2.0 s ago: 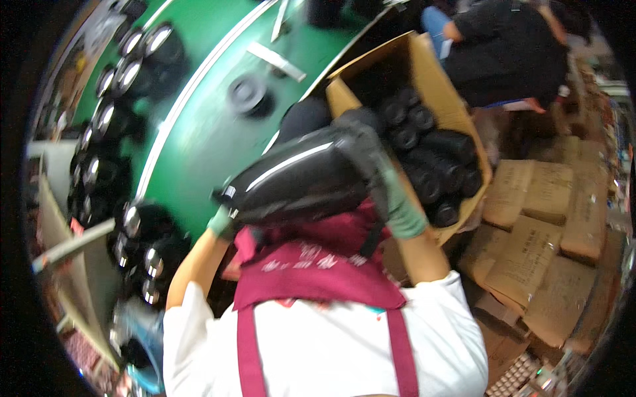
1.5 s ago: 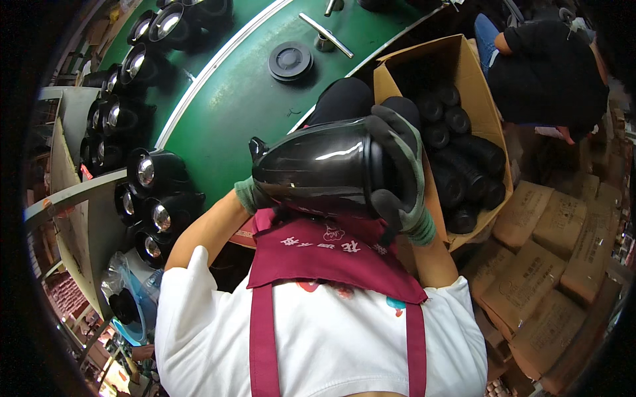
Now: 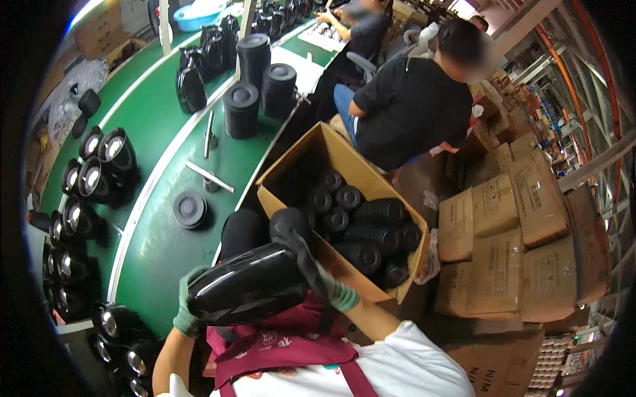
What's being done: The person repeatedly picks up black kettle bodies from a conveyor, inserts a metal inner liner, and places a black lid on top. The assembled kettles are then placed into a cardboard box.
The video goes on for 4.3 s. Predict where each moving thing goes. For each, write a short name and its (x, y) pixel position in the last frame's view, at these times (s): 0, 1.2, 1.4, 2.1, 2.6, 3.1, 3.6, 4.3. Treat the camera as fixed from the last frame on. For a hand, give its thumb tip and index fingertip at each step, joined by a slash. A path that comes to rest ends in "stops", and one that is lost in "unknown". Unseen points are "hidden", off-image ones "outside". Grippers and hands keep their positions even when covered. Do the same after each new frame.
black kettle body: (248, 285) (257, 270) (264, 271) (260, 259) (253, 277) (225, 241) (171, 107) (172, 101)
black kettle body: (118, 157) (118, 157) (118, 157) (118, 157) (118, 157) (118, 157) (118, 157) (145, 176)
round black lid: hidden hidden (318, 266) (303, 273) (291, 278) (270, 229) hidden hidden
left hand: (213, 283)/(214, 272) (225, 280)/(217, 251) (216, 291)/(221, 264) (212, 247)/(207, 234) (216, 257)/(224, 247) (180, 224)/(177, 211) (172, 105)/(179, 101) (151, 205)/(153, 188)
right hand: (292, 245)/(277, 229) (304, 249)/(295, 231) (322, 274)/(316, 234) (296, 252)/(300, 225) (287, 306)/(276, 272) (267, 233)/(267, 207) (305, 220)/(301, 217) (205, 230)/(195, 194)

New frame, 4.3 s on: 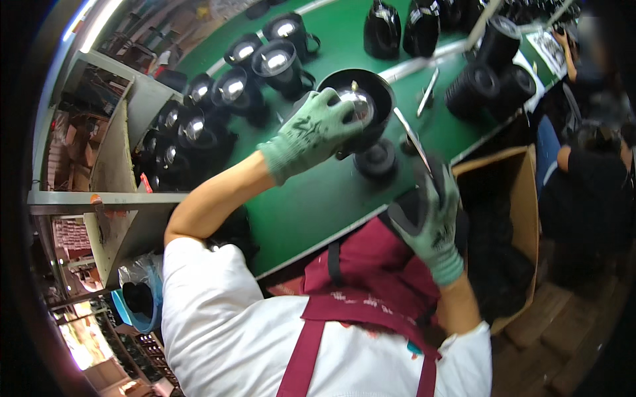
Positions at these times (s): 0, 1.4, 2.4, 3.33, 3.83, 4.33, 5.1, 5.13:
black kettle body: (354, 109) (312, 238) (358, 251) (371, 260) (370, 257) (386, 272) (388, 266) (389, 267)
round black lid: (376, 157) (370, 155) (424, 270) (429, 258) (436, 264) (450, 285) (452, 286) (453, 291)
left hand: (343, 142)/(357, 127) (297, 260)/(299, 243) (307, 248)/(313, 233) (341, 242)/(346, 214) (320, 245)/(326, 225) (349, 239)/(357, 223) (338, 232)/(354, 218) (335, 230)/(354, 220)
right hand: (398, 209)/(417, 175) (358, 167)/(363, 131) (408, 286)/(424, 235) (429, 249)/(421, 224) (436, 264)/(438, 232) (443, 280)/(443, 241) (447, 296)/(468, 249) (442, 301)/(468, 253)

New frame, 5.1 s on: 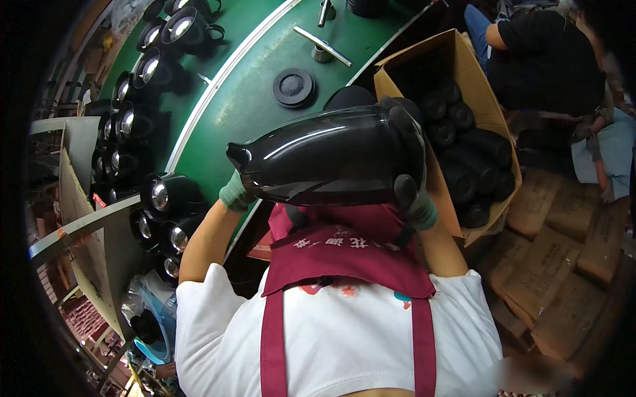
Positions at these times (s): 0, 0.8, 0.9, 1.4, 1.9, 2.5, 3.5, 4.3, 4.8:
black kettle body: (320, 157) (333, 169) (331, 165) (332, 135) (336, 154) (267, 57) outside stops
black kettle body: (188, 30) (188, 30) (188, 30) (188, 30) (188, 30) (188, 30) (205, 55) (311, 191) (302, 205)
round black lid: (399, 151) (382, 177) (390, 177) (393, 127) (397, 155) hidden hidden hidden hidden
left hand: (260, 150)/(279, 135) (295, 120)/(318, 131) (291, 110)/(309, 113) (279, 114)/(291, 108) (288, 102)/(304, 105) (229, 37)/(227, 31) (196, 86)/(201, 72) (280, 216)/(282, 177) (265, 218)/(264, 186)
right hand: (393, 168)/(400, 108) (367, 222)/(358, 175) (368, 228)/(371, 180) (388, 144)/(394, 88) (388, 198)/(394, 143) (391, 85)/(388, 66) (312, 112)/(317, 67) (364, 179)/(361, 159) (363, 182)/(351, 164)

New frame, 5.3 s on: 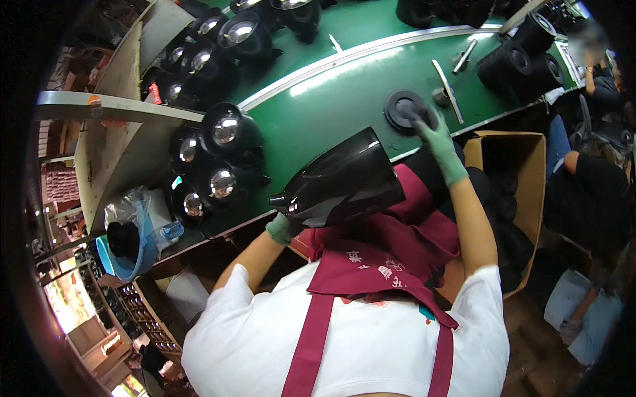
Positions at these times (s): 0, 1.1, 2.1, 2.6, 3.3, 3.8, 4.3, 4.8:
black kettle body: (340, 183) (406, 199) (435, 218) (450, 217) (459, 234) (457, 218) (467, 230) (467, 230)
round black lid: (405, 111) (467, 213) (482, 231) (489, 232) (465, 216) (460, 206) (473, 207) (473, 207)
metal T-handle wrench: (446, 92) (446, 92) (446, 92) (446, 92) (446, 92) (446, 92) (469, 194) (451, 180)
left hand: (319, 199)/(331, 186) (341, 185)/(349, 168) (371, 176)/(385, 168) (385, 189)/(395, 163) (427, 237)/(458, 198) (436, 235)/(454, 201) (475, 182)/(490, 164) (459, 184)/(456, 169)
right hand: (406, 129)/(414, 106) (459, 212)/(463, 176) (487, 231)/(483, 191) (484, 225)/(484, 188) (474, 212)/(468, 193) (461, 117)/(474, 107) (483, 207)/(480, 191) (465, 188)/(465, 169)

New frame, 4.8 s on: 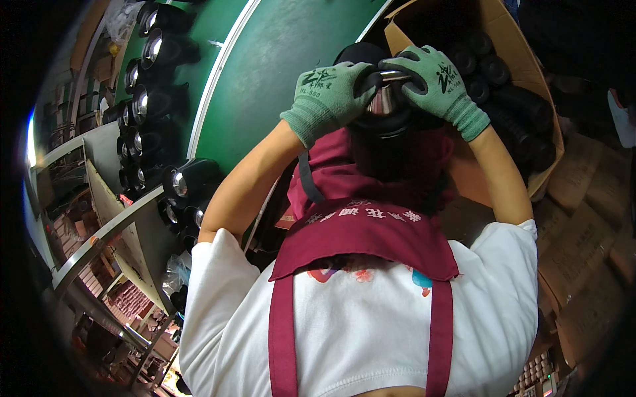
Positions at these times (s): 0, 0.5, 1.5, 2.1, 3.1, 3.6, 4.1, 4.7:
black kettle body: (388, 144) (388, 144) (388, 144) (388, 144) (388, 144) (388, 144) (389, 113) (387, 138)
round black lid: (384, 112) (384, 112) (384, 112) (384, 112) (384, 112) (384, 112) (384, 93) (383, 116)
metal T-handle wrench: (386, 83) (386, 90) (351, 97) (342, 98) (375, 109) (368, 24) (341, 19) (341, 19)
left hand: (378, 87)/(369, 71) (374, 96)/(372, 78) (372, 76)/(365, 82) (355, 112)/(332, 93) (358, 109)/(381, 90) (337, 95)/(326, 45) (396, 147)/(389, 96) (395, 138)/(370, 89)
right hand: (405, 83)/(387, 64) (417, 51)/(418, 48) (327, 53)/(330, 53) (321, 68)/(321, 66) (394, 124)/(391, 124) (373, 43)/(376, 48) (388, 56)/(386, 49) (418, 126)/(418, 112)

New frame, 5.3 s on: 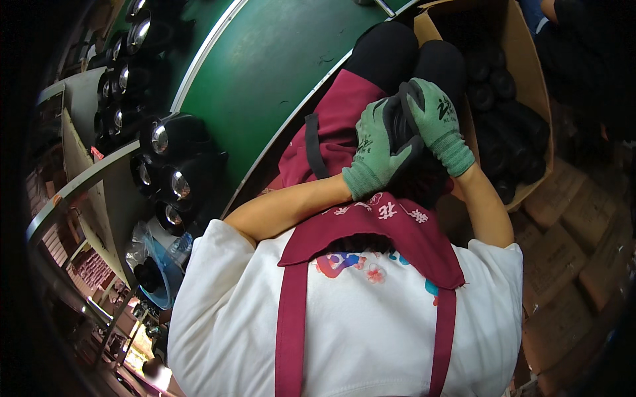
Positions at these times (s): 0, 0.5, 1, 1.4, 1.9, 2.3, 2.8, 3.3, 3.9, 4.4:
black kettle body: (409, 149) (425, 128) (390, 85) (336, 37) outside stops
black kettle body: hidden hidden hidden outside outside outside hidden (300, 4) (307, 93) (266, 82)
round black lid: (404, 121) (434, 98) (365, 29) outside hidden hidden hidden hidden hidden hidden
left hand: (418, 144)/(394, 96) (414, 131)/(427, 83) (371, 89)/(351, 43) (255, 10)/(273, 5) (261, 28)/(239, 20) (264, 39)/(245, 31) (260, 42)/(242, 31) (248, 39)/(253, 25) (277, 115)/(282, 97) (284, 90)/(288, 69)
right hand: (404, 92)/(408, 82) (434, 22)/(426, 26) (446, 117)/(439, 84) (400, 95)/(399, 65) outside unknown

